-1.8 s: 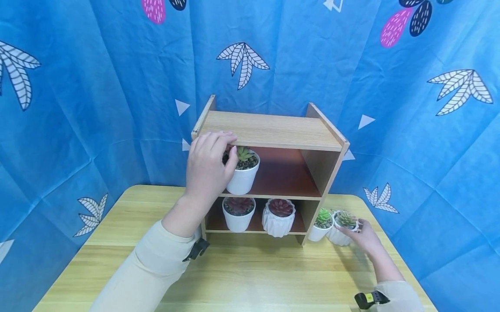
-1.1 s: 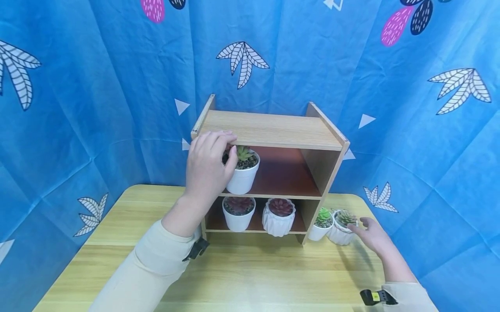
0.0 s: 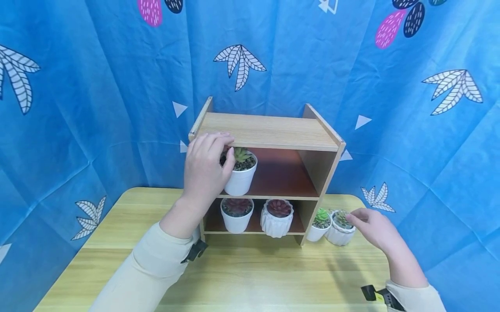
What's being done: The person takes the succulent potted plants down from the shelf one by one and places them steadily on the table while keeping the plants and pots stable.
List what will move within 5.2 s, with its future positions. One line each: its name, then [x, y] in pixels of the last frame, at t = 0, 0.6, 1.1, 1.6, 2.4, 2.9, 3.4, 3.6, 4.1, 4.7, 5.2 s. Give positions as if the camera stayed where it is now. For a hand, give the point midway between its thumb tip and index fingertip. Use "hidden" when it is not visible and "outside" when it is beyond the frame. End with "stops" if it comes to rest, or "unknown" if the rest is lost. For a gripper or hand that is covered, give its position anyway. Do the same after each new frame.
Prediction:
right hand: [345, 216] [339, 202] [338, 191] [333, 175] [318, 152] [311, 143] [303, 140] [298, 139] stops

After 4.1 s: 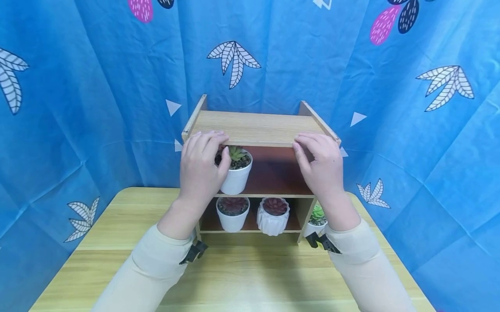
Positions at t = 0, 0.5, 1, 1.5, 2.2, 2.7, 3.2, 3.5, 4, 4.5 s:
left hand: [224, 141] [224, 141] [224, 142] [221, 148] [220, 162] [219, 165] [220, 166] [221, 164] stops

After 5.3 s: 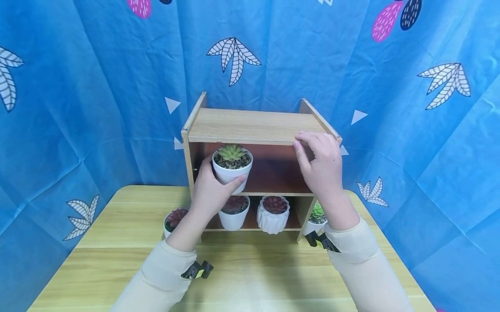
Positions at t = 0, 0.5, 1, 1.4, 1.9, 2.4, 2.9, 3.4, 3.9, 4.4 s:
pale green succulent in smooth tapered white pot: [232, 168] [232, 171] [228, 177] [223, 181] [213, 187] [201, 193] [181, 197] [168, 200] [154, 202] [147, 204]
left hand: [225, 163] [225, 167] [221, 172] [217, 176] [206, 182] [194, 189] [175, 194] [160, 197] [147, 199] [139, 202]

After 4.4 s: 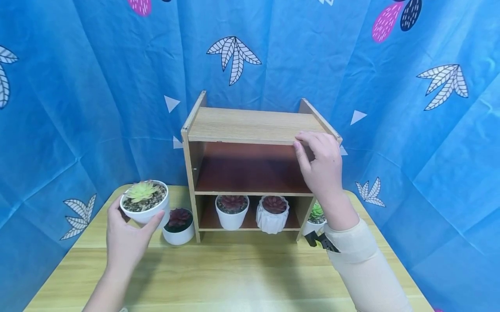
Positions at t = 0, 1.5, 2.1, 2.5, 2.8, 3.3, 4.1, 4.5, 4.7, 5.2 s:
pale green succulent in smooth tapered white pot: [146, 205] [139, 214] [143, 219] [144, 220] [144, 220] [142, 222] stops
left hand: [138, 202] [131, 214] [135, 219] [136, 221] [136, 221] [136, 222] stops

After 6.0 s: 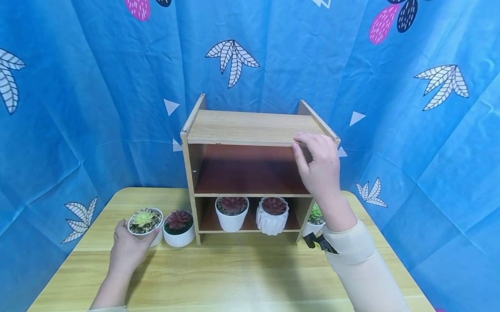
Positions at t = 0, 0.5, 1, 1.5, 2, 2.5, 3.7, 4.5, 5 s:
left hand: [134, 226] [133, 221] [137, 210] [148, 197] [159, 190] [176, 183] [210, 159] [223, 149] [226, 143]

